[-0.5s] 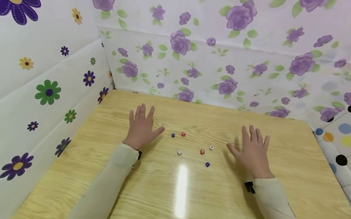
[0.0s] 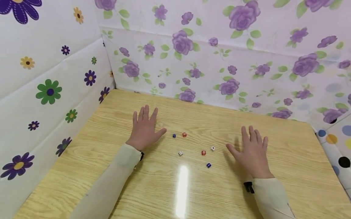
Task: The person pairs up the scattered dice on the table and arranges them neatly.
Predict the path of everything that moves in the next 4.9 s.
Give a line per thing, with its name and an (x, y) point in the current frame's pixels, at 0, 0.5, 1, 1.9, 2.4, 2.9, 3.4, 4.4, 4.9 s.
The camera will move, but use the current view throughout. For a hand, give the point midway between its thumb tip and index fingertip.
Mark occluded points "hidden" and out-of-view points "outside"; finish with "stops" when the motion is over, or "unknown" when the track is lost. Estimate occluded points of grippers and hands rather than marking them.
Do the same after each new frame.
blue die: (174, 136) (174, 136) (174, 136) (174, 136) (174, 136) (174, 136) (175, 136) (178, 136) (180, 140)

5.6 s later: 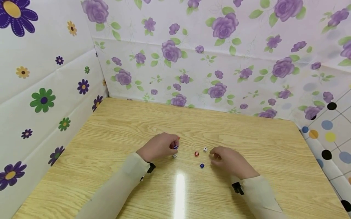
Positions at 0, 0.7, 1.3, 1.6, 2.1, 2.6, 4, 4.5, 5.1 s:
blue die: (176, 147) (180, 153) (183, 159) (184, 160) (185, 164) (185, 168) (186, 169) stops
blue die: (202, 165) (203, 165) (208, 161) (209, 160) (208, 165) (207, 167) (207, 168) (207, 169) (205, 171)
left hand: (175, 149) (180, 154) (182, 157) (183, 159) (182, 163) (182, 167) stops
right hand: (208, 157) (200, 165) (204, 160) (205, 160) (205, 164) (203, 168) (204, 167) (205, 167) (203, 170)

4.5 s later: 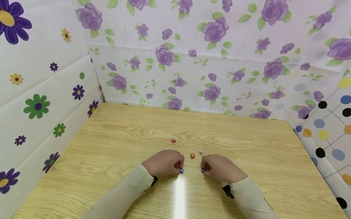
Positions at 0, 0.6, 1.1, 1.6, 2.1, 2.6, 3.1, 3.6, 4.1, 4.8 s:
blue die: (182, 170) (183, 172) (185, 174) (185, 174) (186, 176) stops
blue die: (203, 170) (201, 173) (198, 174) (197, 174) (196, 176) stops
left hand: (177, 168) (178, 170) (180, 173) (180, 172) (181, 174) stops
right hand: (200, 169) (199, 171) (197, 173) (197, 173) (196, 175) (195, 175) stops

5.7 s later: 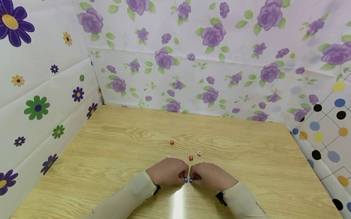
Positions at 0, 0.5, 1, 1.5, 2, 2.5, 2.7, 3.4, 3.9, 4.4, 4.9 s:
left hand: (180, 177) (181, 178) (181, 177) (182, 177) (182, 177) (181, 177) (180, 174) (173, 155) (168, 152) (166, 155) (169, 142)
right hand: (190, 180) (191, 179) (191, 178) (190, 178) (190, 178) (190, 179) (193, 176) (199, 160) (201, 156) (200, 154) (198, 152)

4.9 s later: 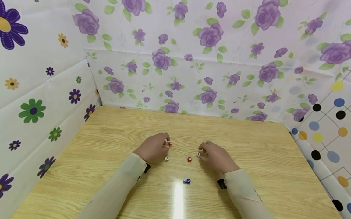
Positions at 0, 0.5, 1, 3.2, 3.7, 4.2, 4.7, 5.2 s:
white die: (167, 159) (167, 159) (167, 158) (174, 156) (177, 149) (178, 147) (178, 148) (178, 151)
left hand: (167, 144) (165, 155) (164, 158) (172, 156) (175, 149) (175, 148) (177, 149) (177, 151)

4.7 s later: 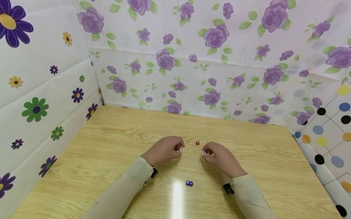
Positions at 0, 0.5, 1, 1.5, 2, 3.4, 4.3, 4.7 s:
white die: (181, 150) (181, 152) (181, 155) stops
white die: (203, 153) (203, 155) (203, 156) (205, 157) (206, 158) (204, 160) (203, 160) (201, 159)
left hand: (180, 150) (180, 152) (180, 155) stops

